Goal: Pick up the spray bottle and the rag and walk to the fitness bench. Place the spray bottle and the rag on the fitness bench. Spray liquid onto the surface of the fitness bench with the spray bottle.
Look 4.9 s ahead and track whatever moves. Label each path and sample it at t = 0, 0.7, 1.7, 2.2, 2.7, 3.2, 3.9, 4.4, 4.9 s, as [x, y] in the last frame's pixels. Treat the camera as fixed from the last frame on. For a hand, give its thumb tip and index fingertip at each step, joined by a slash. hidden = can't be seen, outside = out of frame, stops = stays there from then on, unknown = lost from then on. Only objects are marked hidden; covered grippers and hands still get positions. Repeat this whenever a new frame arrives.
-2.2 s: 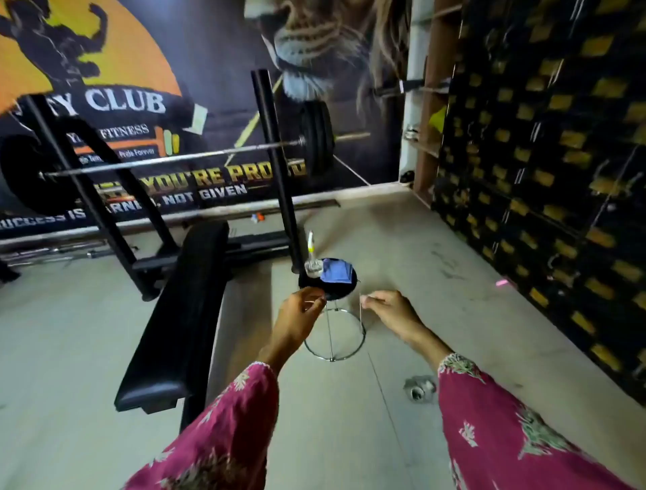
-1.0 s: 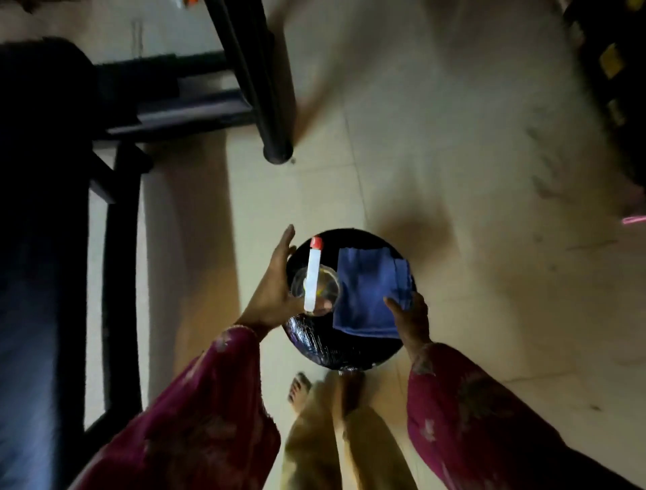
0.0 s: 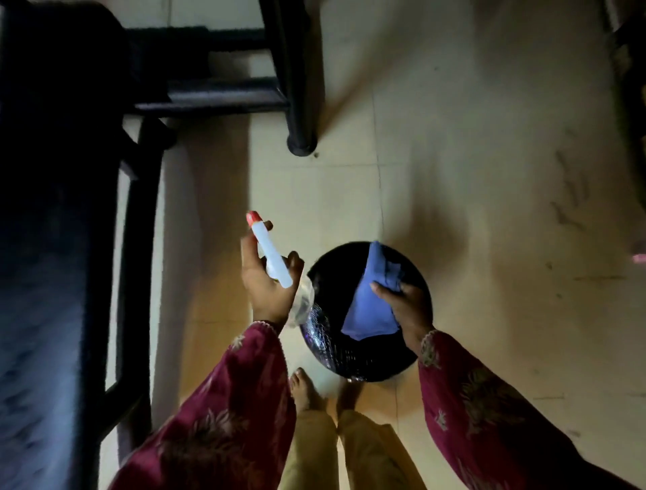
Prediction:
clear spray bottle with white and red trigger: [290, 289] outside outside outside outside outside [79, 352] [19, 286] outside
blue rag: [373, 296] [61, 260] [80, 232] [70, 218] [71, 214] [71, 214] [71, 214] [72, 233] [105, 162]
left hand: [288, 238]/[259, 206] outside outside outside outside outside [11, 325]/[19, 335] outside outside
right hand: [372, 284]/[373, 281] [10, 256]/[32, 257] [35, 209]/[44, 204] [14, 252]/[6, 229] [49, 404]/outside [59, 403]/[2, 404] [35, 282]/[5, 255] [31, 221]/[46, 209] [69, 136]/[74, 135]

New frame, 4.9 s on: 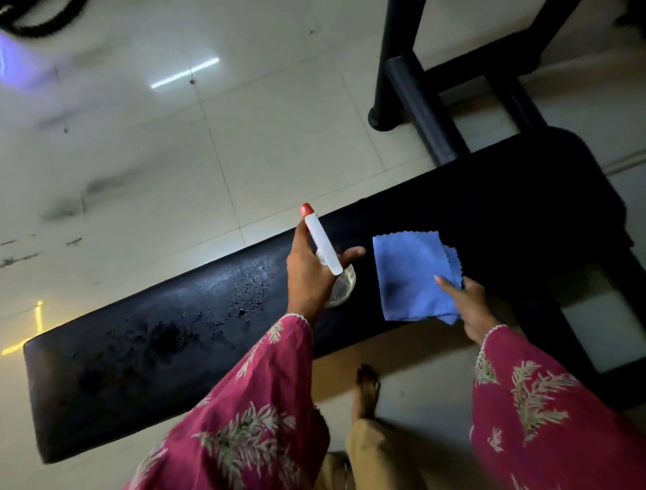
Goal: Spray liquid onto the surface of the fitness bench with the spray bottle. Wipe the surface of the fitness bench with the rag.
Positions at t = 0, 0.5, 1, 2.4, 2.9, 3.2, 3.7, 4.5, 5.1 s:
clear spray bottle with white and red trigger: [334, 274] [355, 244] [346, 246] stops
blue rag: [415, 276] [416, 278] [411, 291] [90, 384] [90, 391] [96, 359] [97, 342] [82, 348] [95, 339]
left hand: [364, 249]/[318, 217] [384, 239]/[341, 195] [377, 294]/[387, 312] [22, 419]/[25, 410] [34, 389]/[16, 390] [65, 339]/[41, 340] [82, 331]/[61, 320] [63, 329]/[36, 327] [84, 325]/[55, 318]
right hand: [435, 279]/[438, 271] [440, 280]/[441, 274] [424, 296]/[419, 292] [125, 386]/[131, 352] [118, 365]/[139, 332] [117, 357]/[136, 322] stops

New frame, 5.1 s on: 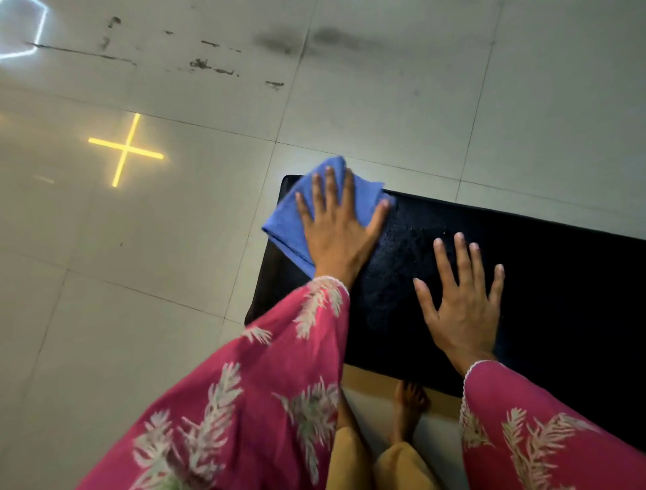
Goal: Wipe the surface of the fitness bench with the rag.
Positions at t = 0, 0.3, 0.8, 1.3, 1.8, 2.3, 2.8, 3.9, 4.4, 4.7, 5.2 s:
blue rag: [326, 215] [286, 279] [286, 286] [312, 278] [366, 260] [384, 251] [396, 267] [417, 304] [454, 287] [509, 301] [550, 299]
left hand: [384, 203]/[344, 169] [322, 259]/[278, 233] [319, 260]/[276, 239] [344, 259]/[316, 232] [409, 254]/[375, 217] [429, 248]/[394, 207] [441, 272]/[406, 227] [466, 284]/[415, 249] [497, 270]/[446, 233] [551, 312]/[511, 261] [597, 316]/[557, 259]
right hand: [419, 275]/[440, 241] [417, 275]/[440, 239] [416, 276]/[440, 239] [457, 280]/[482, 241] [513, 299]/[538, 265] [513, 298]/[536, 264] [510, 297]/[538, 261] [596, 344]/[624, 306] [641, 327]/outside [635, 329]/outside [631, 327]/outside

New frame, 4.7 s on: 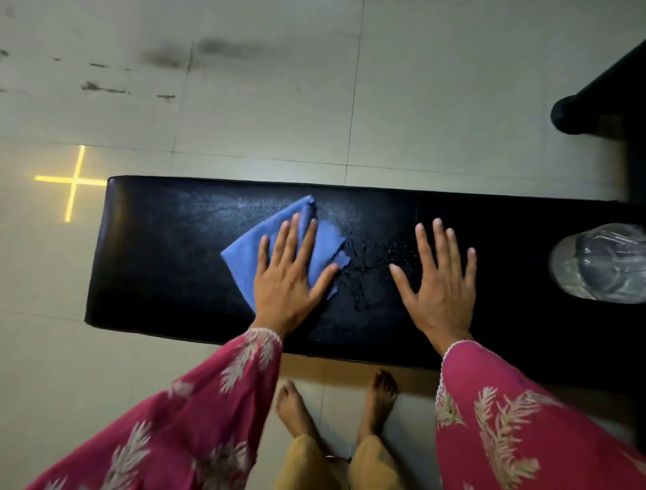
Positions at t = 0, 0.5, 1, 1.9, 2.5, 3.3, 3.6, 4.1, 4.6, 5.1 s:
blue rag: [286, 257] [315, 249] [324, 252] [336, 273] [354, 250] [348, 250] [356, 237] [389, 238] [428, 243] [451, 238]
left hand: [330, 261]/[304, 224] [364, 257]/[338, 216] [375, 260]/[350, 218] [388, 271]/[360, 232] [403, 258]/[385, 216] [278, 241]/[260, 208] [276, 241]/[256, 209] [280, 240]/[256, 207] [326, 231]/[304, 199] [330, 231]/[305, 198]
right hand: [394, 263]/[423, 226] [395, 263]/[421, 225] [399, 263]/[423, 225] [429, 283]/[456, 246] [428, 283]/[456, 246] [385, 260]/[414, 224] [306, 229]/[335, 200] [342, 253]/[363, 213] [381, 252]/[407, 213] [396, 239]/[422, 200]

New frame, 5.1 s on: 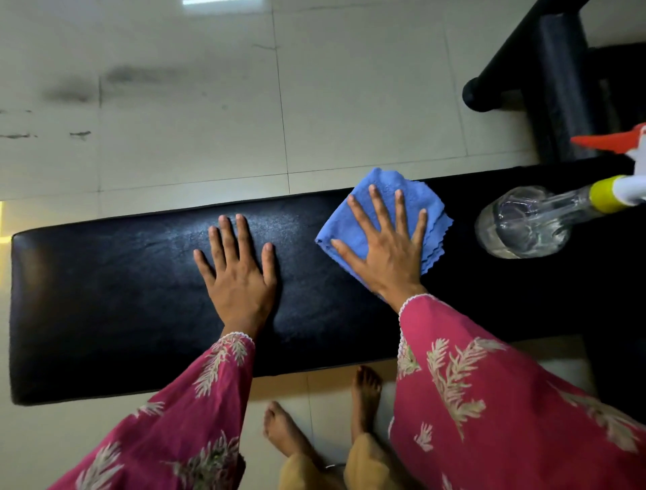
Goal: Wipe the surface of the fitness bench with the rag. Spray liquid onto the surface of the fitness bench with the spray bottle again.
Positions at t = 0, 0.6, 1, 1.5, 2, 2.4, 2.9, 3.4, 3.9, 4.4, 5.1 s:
clear spray bottle with white and red trigger: [553, 214] [553, 214] [553, 214] [553, 214] [553, 214] [553, 214] [553, 214] [553, 214] [553, 214] [553, 214] [532, 216]
blue rag: [386, 228] [403, 238] [410, 235] [401, 258] [433, 291] [426, 250] [418, 247] [420, 273] [422, 268] [424, 269] [430, 270]
left hand: [268, 246]/[238, 217] [308, 256]/[277, 226] [309, 255]/[277, 223] [310, 256]/[277, 224] [310, 257]/[277, 223] [311, 257]/[278, 224] [310, 257]/[277, 224] [310, 257]/[277, 224] [307, 253]/[277, 223] [347, 260]/[329, 229] outside/[635, 101]
right hand: [335, 240]/[352, 197] [351, 256]/[378, 217] [358, 241]/[385, 201] [351, 290]/[370, 244] [387, 311]/[408, 270] [378, 256]/[400, 220] [361, 272]/[381, 231] [372, 293]/[386, 256] [377, 282]/[388, 247] [405, 294]/[406, 272] [603, 293]/[636, 253]

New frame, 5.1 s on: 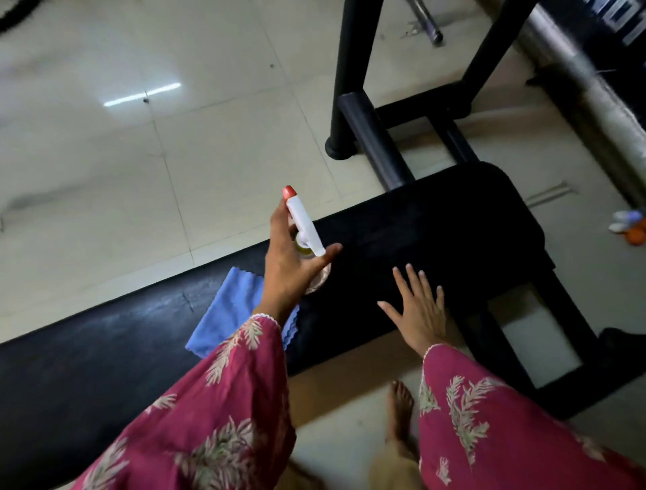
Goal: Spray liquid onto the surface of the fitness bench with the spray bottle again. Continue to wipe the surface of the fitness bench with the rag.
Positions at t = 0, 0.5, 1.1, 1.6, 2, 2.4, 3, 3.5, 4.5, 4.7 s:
clear spray bottle with white and red trigger: [310, 262] [351, 284] [372, 364] [441, 332] [473, 322] [395, 315] outside outside outside outside
left hand: [342, 246]/[291, 194] [364, 229]/[349, 216] [385, 304]/[377, 289] [471, 277]/[461, 280] [507, 274]/[496, 273] [423, 256]/[396, 246] outside outside [93, 412]/[73, 401] [210, 357]/[195, 340]
right hand: [381, 302]/[397, 266] [391, 304]/[411, 257] [403, 304]/[410, 261] [477, 278]/[495, 244] [488, 279]/[508, 246] [436, 295]/[442, 259] [136, 428]/[136, 370] [73, 429]/[72, 381] [162, 402]/[173, 363] [258, 369]/[277, 346]

